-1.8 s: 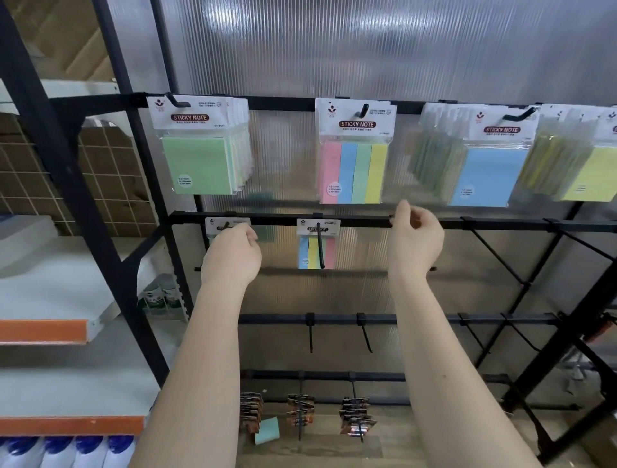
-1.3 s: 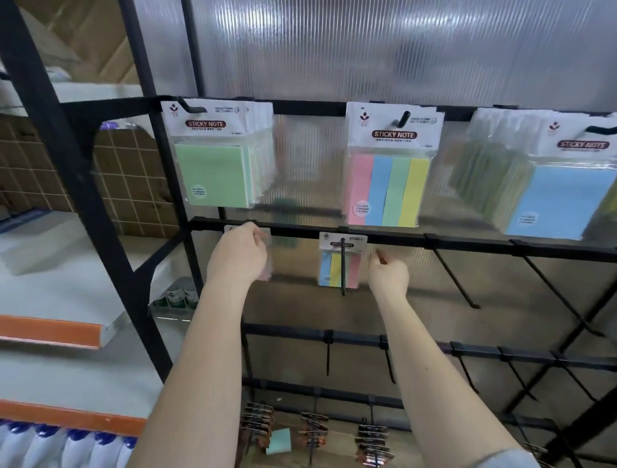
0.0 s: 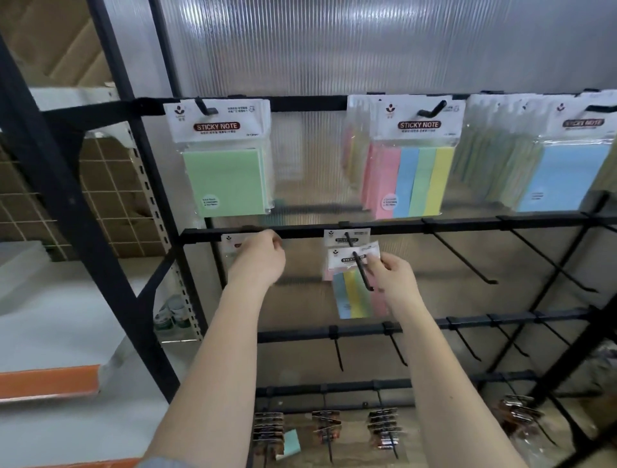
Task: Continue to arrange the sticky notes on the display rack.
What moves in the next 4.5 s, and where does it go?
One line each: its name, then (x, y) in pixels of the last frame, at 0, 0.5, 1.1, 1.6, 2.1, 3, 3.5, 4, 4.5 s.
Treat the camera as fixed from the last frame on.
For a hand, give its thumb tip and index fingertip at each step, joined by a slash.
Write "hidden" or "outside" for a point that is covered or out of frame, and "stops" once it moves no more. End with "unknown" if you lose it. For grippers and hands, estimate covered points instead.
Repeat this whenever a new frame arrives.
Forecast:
blue-yellow-green-pink striped sticky note pack: (359, 282) (403, 322) (447, 312) (455, 310) (482, 318) (536, 278) (475, 172) (441, 159) (428, 162)
pink sticky note pack: (339, 250) (339, 250) (357, 262) (359, 271) (363, 337) hidden hidden hidden hidden
left hand: (272, 238)/(281, 240) (323, 249)/(325, 250) (336, 256)/(325, 254) (336, 246)/(341, 258) (337, 265)/(342, 282) (320, 267)/(326, 296) (274, 259)/(282, 290) (258, 236)/(262, 265) (248, 218)/(259, 241)
right hand: (371, 253)/(368, 274) (401, 273)/(414, 291) (453, 261)/(451, 289) (463, 258)/(453, 285) (505, 260)/(485, 283) (596, 216)/(560, 262) (493, 112)/(529, 177) (453, 96)/(471, 135) (442, 105)/(469, 149)

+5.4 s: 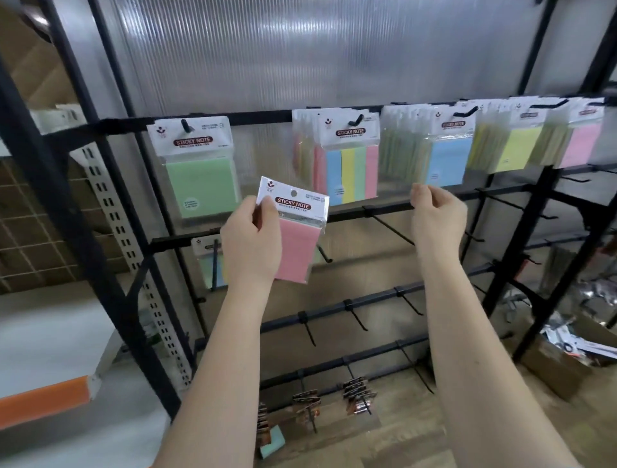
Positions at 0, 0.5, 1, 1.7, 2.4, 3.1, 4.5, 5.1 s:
pink sticky note pack: (291, 232) (469, 229) outside outside outside outside hidden hidden
left hand: (265, 195)/(268, 226) (402, 188)/(407, 217) (612, 172)/(574, 199) outside/(616, 136) (605, 102)/(591, 130) (593, 115)/(572, 116) (363, 299)/(363, 301) (270, 284)/(272, 283)
right hand: (422, 186)/(408, 188) (565, 245)/(559, 230) outside outside/(610, 198) (571, 213)/(560, 198) (581, 216)/(563, 198) (452, 287)/(435, 266) (354, 263)/(350, 246)

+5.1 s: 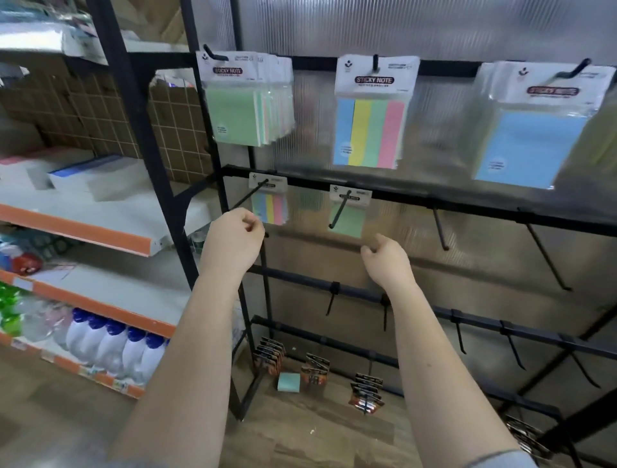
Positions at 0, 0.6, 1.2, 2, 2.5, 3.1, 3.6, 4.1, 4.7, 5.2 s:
green sticky note pack: (348, 212) (344, 212) (340, 222) (326, 248) (317, 233) (292, 243) (276, 269) (350, 280) (462, 296) (450, 270)
green-blue-yellow-pink striped sticky note pack: (269, 200) (269, 200) (269, 200) (269, 200) (269, 207) (252, 220) (224, 233) (249, 222) (346, 157) (366, 111)
left hand: (255, 220)/(261, 222) (255, 183)/(259, 186) (260, 177)/(263, 180) (253, 195)/(253, 197) (258, 189)/(260, 202) (234, 191)/(242, 200) (210, 192)/(214, 211) (237, 177)/(227, 201) (330, 99)/(304, 137) (349, 61)/(328, 96)
right hand: (367, 245)/(379, 228) (354, 204)/(362, 211) (360, 204)/(348, 218) (352, 216)/(351, 234) (343, 199)/(339, 222) (324, 204)/(316, 232) (317, 227)/(303, 257) (391, 234)/(395, 273) (509, 236)/(501, 277) (495, 215)/(483, 253)

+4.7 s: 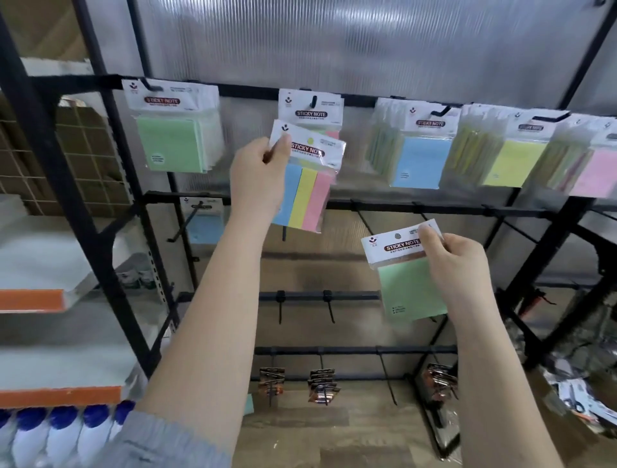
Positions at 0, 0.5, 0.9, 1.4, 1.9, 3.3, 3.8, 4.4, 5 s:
green sticky note pack: (407, 273) (395, 257) (383, 255) (382, 257) (424, 269) (479, 265) (345, 262) (204, 211) (153, 123)
green-blue-yellow-pink striped sticky note pack: (303, 178) (310, 139) stops
left hand: (285, 132)/(270, 165) (292, 99)/(281, 129) (294, 103)/(279, 130) (291, 118)/(273, 116) (340, 193)/(334, 203) (322, 240)/(329, 237) (179, 231)/(192, 229) (107, 245)/(120, 233) (130, 233)/(145, 223)
right hand: (427, 225)/(425, 254) (416, 212)/(410, 240) (401, 210)/(392, 238) (403, 213)/(395, 241) (458, 228)/(446, 258) (507, 218)/(488, 247) (366, 212)/(358, 243) (229, 176)/(230, 205) (152, 75)/(140, 97)

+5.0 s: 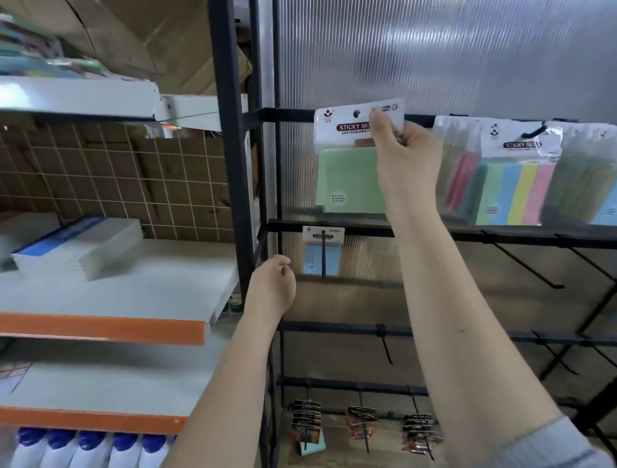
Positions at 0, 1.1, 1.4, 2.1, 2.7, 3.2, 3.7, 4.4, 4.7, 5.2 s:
green sticky note pack: (358, 158) (347, 162) stops
blue sticky note pack: (322, 252) (322, 252) (322, 252) (321, 252) (324, 258) (334, 297) (376, 289) (406, 274) (404, 275) (427, 287)
yellow sticky note pack: hidden hidden hidden hidden hidden (325, 249) (325, 249) (325, 252) (323, 264) (321, 305)
left hand: (278, 268)/(286, 256) (286, 257)/(293, 248) (289, 247)/(294, 237) (281, 246)/(284, 236) (281, 247)/(286, 238) (278, 265)/(284, 252) (301, 257)/(297, 255) (309, 234)/(303, 238) (304, 238)/(310, 249) (298, 263)/(306, 274)
right hand: (373, 109)/(361, 133) (370, 118)/(384, 125) (391, 193)/(383, 202) (328, 248)/(338, 249) (331, 248)/(329, 257) (345, 263)/(346, 285) (388, 250)/(377, 266) (420, 238)/(407, 251) (421, 240)/(408, 253) (455, 251)/(437, 269)

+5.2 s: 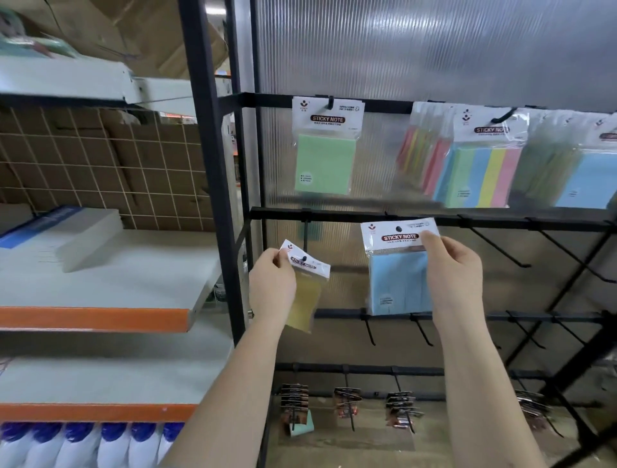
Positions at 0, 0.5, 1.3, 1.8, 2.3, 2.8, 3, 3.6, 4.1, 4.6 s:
blue sticky note pack: (402, 267) (498, 331) outside outside outside outside outside outside outside outside
yellow sticky note pack: (302, 288) (339, 299) outside outside outside outside outside outside stops
left hand: (280, 248)/(288, 259) (316, 247)/(318, 258) outside outside outside outside outside outside outside (520, 225)/(516, 231)
right hand: (428, 232)/(412, 250) (515, 276)/(493, 298) outside outside outside outside outside outside outside outside

